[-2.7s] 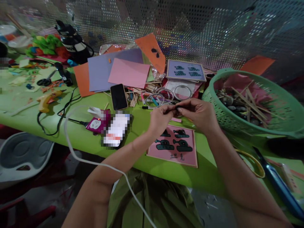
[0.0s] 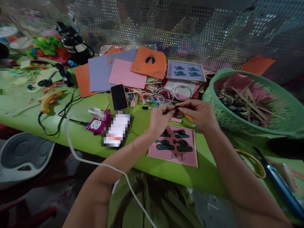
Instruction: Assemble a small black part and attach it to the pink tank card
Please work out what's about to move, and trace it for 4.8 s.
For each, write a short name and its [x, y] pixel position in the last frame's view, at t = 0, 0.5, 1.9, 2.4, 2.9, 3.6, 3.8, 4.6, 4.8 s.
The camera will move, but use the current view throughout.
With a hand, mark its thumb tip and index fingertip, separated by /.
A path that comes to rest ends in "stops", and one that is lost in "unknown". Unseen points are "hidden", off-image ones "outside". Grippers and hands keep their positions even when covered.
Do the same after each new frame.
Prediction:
right hand: [176, 110]/[176, 107] [176, 110]/[174, 108] [179, 109]/[174, 107] [179, 109]/[174, 108] [178, 110]/[175, 108] [180, 110]/[174, 107] [178, 110]/[175, 108] [179, 106]/[179, 105] [179, 108]/[182, 113]

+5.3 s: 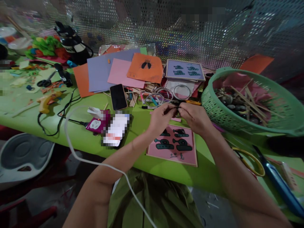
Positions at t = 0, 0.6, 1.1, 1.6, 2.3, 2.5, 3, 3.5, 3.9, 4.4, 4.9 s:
small black part: [178, 107] [180, 111] [185, 125] stops
left hand: [175, 110]/[176, 113] [177, 113]/[178, 116] [184, 125]/[183, 128] [181, 127]/[183, 128] stops
right hand: [178, 110]/[184, 115] [180, 114]/[187, 119] [185, 125]/[191, 134] [183, 128]/[189, 134] [184, 126]/[188, 134] [186, 127]/[190, 134] [185, 125]/[185, 134] [186, 124]/[190, 134] [186, 125]/[190, 135] [185, 125]/[185, 134] [183, 126]/[187, 134]

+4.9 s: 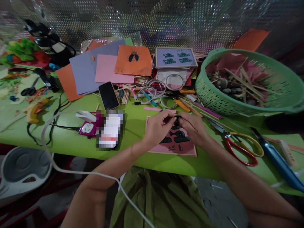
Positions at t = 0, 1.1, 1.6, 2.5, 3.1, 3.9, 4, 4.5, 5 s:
small black part: [178, 118] [177, 118] [177, 117] [177, 117] [177, 118] [171, 111] [170, 110] [163, 105] [161, 104]
left hand: [175, 118]/[176, 120] [174, 117]/[175, 119] [174, 117]/[175, 118] [174, 117]/[174, 119] [174, 119]/[174, 121] [171, 112]/[169, 114] [169, 110]/[167, 112] [164, 104]/[160, 107] [160, 104]/[160, 104]
right hand: [178, 119]/[183, 126] [175, 119]/[185, 126] [178, 118]/[185, 126] [179, 116]/[184, 125] [182, 119]/[185, 125] [191, 106]/[189, 113] [197, 103]/[196, 114] [192, 110]/[198, 116] [195, 109]/[193, 109]

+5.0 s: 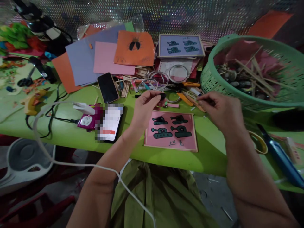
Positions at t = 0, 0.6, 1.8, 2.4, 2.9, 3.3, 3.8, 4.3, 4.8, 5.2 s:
small black part: [162, 96] [170, 104] [176, 108] [133, 81] [137, 83] [152, 88] [152, 91] [153, 92] stops
white wire coil: [148, 86] [148, 86] [148, 86] [148, 86] [145, 85] [156, 91] [158, 93] [159, 91] [158, 92] [160, 90]
left hand: [161, 97]/[161, 96] [170, 103]/[172, 103] [176, 111]/[178, 107] [135, 83]/[132, 80] [137, 86]/[137, 84] [152, 90]/[151, 89] [154, 91]/[150, 92] [153, 91]/[150, 93] [154, 92]/[153, 93] [154, 95]/[155, 88]
right hand: [198, 103]/[196, 103] [182, 108]/[180, 107] [185, 108]/[182, 111] [168, 94]/[161, 95] [153, 92]/[153, 94] [165, 99]/[164, 93] [164, 94]/[168, 91] [170, 93]/[171, 84] [174, 89]/[178, 84] [167, 91]/[172, 89]

